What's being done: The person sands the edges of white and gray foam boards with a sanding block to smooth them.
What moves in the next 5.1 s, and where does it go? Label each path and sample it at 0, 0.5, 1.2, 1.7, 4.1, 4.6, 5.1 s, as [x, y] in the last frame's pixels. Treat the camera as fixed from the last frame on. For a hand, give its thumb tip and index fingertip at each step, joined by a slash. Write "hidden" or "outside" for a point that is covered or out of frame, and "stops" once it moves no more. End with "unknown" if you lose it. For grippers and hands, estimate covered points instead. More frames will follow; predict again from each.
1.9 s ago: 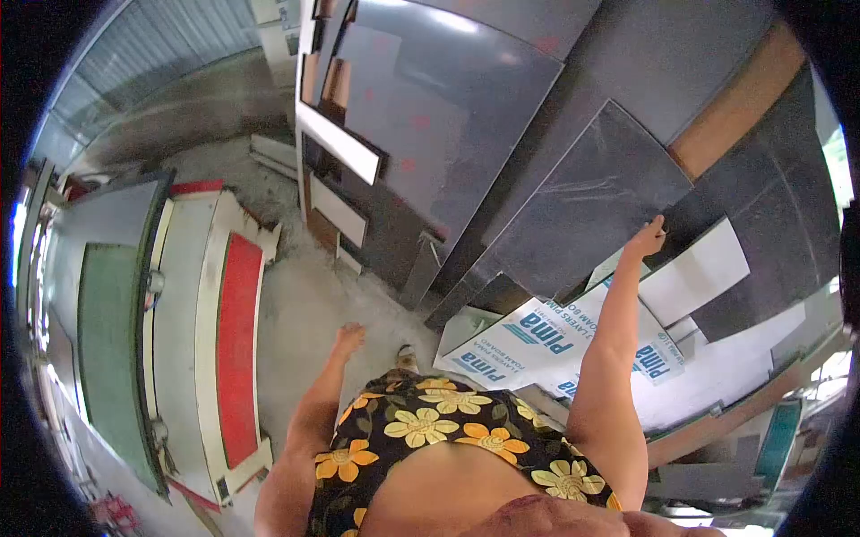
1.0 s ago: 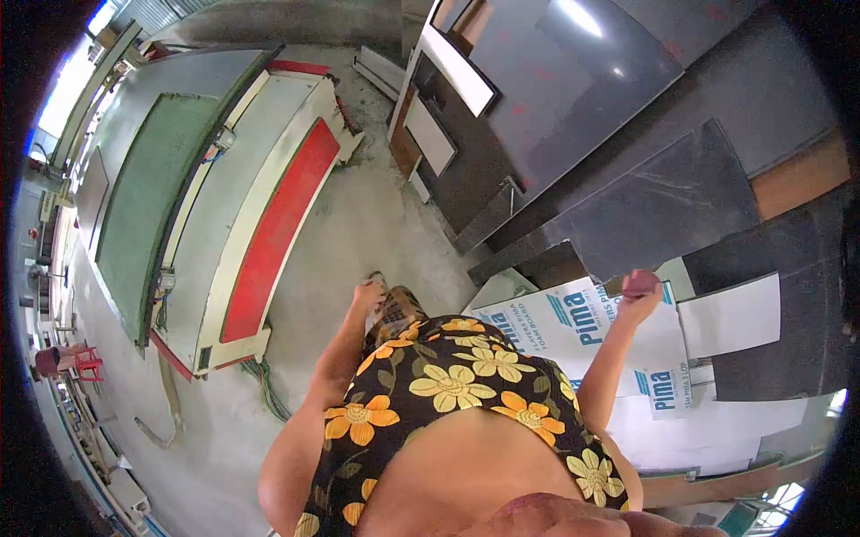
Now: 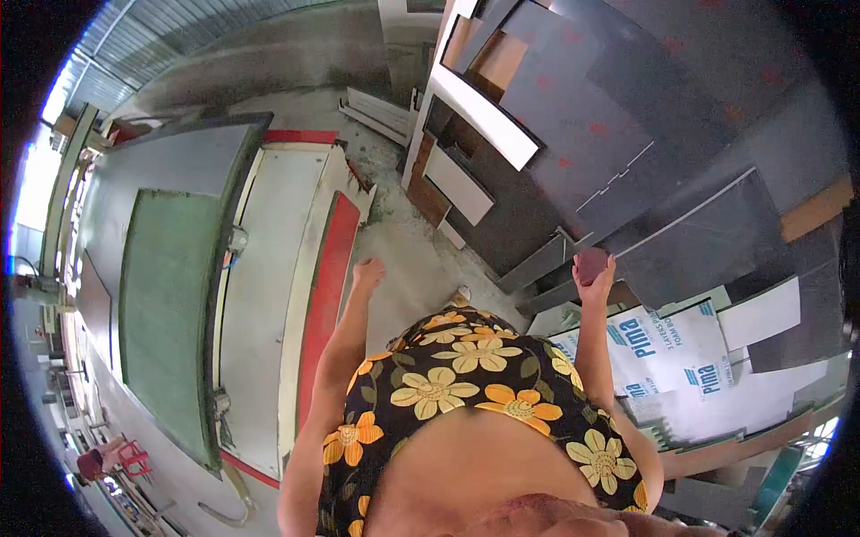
maroon sandpaper pad: [591, 263] [573, 239] [531, 236] [520, 236] hidden hidden hidden
left hand: [375, 259]/[377, 258] [405, 135]/[407, 136] outside outside unknown
right hand: [613, 255]/[595, 250] [594, 225]/[578, 223] [555, 230]/[544, 227] [543, 230]/[531, 230] unknown

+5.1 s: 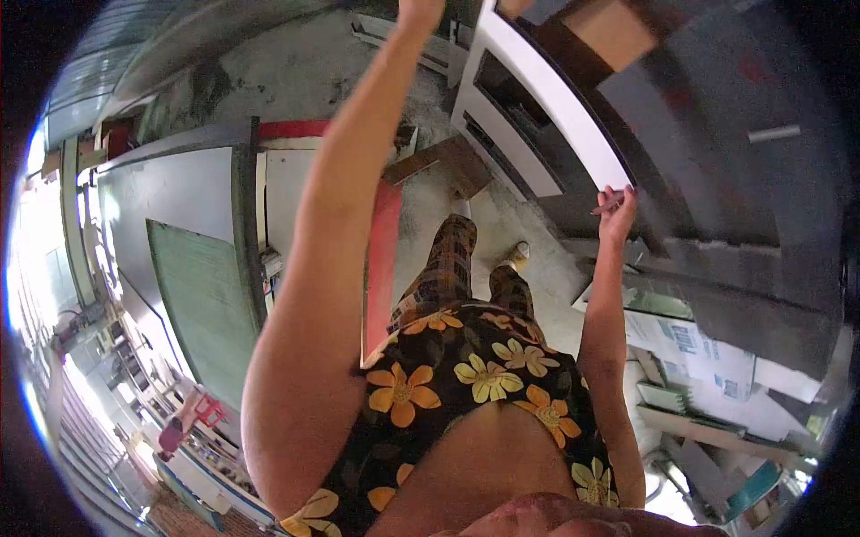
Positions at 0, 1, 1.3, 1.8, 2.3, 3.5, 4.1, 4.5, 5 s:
maroon sandpaper pad: hidden [620, 204] [620, 215] [583, 269] [419, 313] [260, 487] [277, 341] [275, 394] [278, 468]
L-shaped brown woodgrain board: [442, 154] [433, 149] [432, 164] [325, 352] [254, 489] [261, 463] [271, 452] [270, 470] [264, 486]

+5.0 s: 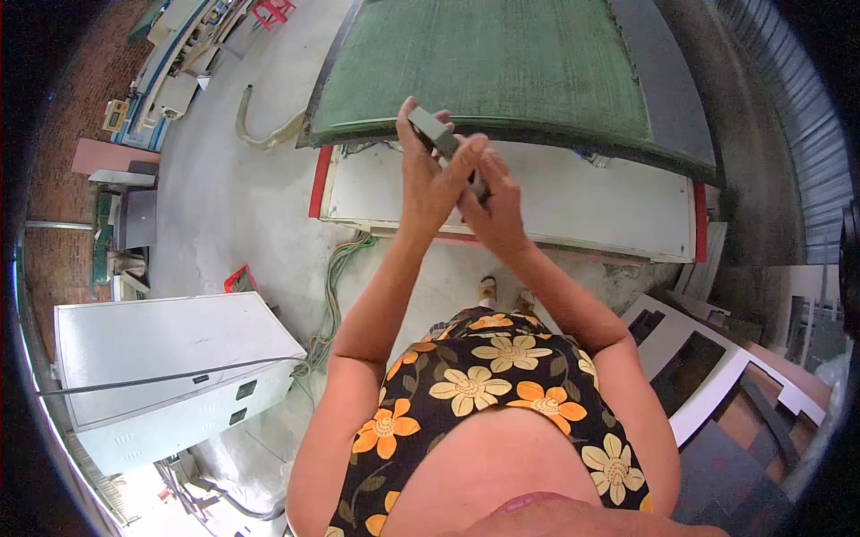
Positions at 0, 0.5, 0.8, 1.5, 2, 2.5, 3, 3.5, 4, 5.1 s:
maroon sandpaper pad: [477, 184] [433, 142] [433, 162] [434, 197] [440, 188] [350, 125] [400, 109] [501, 149] [480, 195] [466, 233]
L-shaped brown woodgrain board: [446, 145] [428, 224] [420, 222] [412, 217] [411, 220] [421, 229] [426, 226] [420, 224] [416, 223] [439, 207]
left hand: [470, 137]/[416, 99] [378, 133]/[371, 127] [372, 147]/[367, 142] [374, 136]/[369, 133] [375, 141]/[372, 138] [408, 149]/[391, 139] [412, 135]/[402, 129] [349, 152]/[352, 141] [314, 181]/[318, 171] [302, 143]/[312, 148]
right hand: [462, 185]/[466, 139] [445, 159]/[434, 138] [407, 184]/[387, 165] [457, 207]/[433, 196] [462, 190]/[443, 185] [409, 152]/[374, 130] [451, 131]/[417, 111] [507, 163]/[498, 144] [481, 204]/[471, 191] [492, 257]/[475, 235]

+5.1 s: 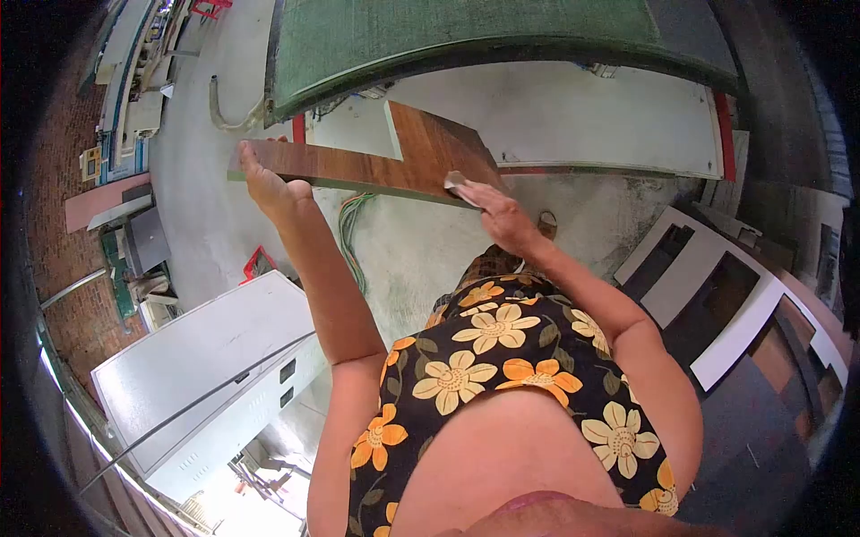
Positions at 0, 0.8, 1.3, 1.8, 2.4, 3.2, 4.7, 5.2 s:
maroon sandpaper pad: [457, 184] [472, 130] [397, 132] [558, 127] [531, 98] [522, 97] [531, 98] [540, 90]
L-shaped brown woodgrain board: [417, 164] [411, 146] [464, 130] [413, 131] [444, 142] stops
left hand: [239, 147]/[255, 145] [245, 143]/[256, 147] [257, 128]/[264, 124] [236, 153]/[247, 150] [285, 195]/[301, 183] [298, 198]/[312, 190] [301, 190]/[312, 183] [300, 196]/[314, 185]
right hand: [492, 207]/[468, 184] [491, 163]/[476, 129] [438, 159]/[409, 125] [553, 143]/[550, 127] [536, 125]/[533, 109] [526, 114]/[521, 110] [530, 114]/[527, 116] [535, 114]/[533, 103]

